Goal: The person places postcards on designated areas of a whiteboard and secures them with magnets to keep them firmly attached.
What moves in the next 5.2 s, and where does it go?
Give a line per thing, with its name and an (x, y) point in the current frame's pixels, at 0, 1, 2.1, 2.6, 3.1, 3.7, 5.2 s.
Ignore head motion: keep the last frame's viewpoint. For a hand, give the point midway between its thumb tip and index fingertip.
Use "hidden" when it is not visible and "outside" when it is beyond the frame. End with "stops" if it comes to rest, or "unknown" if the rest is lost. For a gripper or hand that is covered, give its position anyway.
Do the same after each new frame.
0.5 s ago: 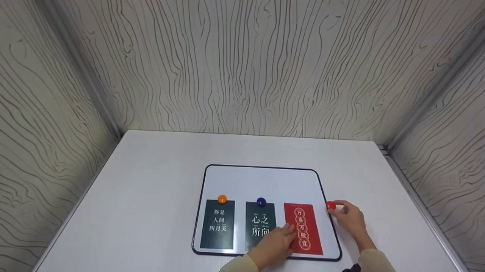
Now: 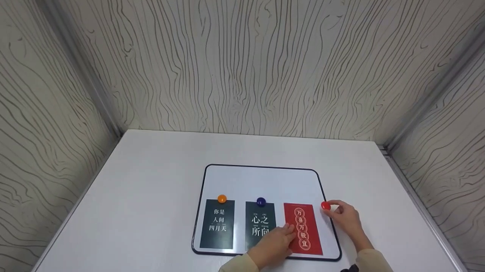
red round magnet: (326, 206) (317, 205) (308, 203) (306, 203) (301, 201) stops
right hand: (332, 213) (324, 213) (315, 210) (312, 210) (307, 208) stops

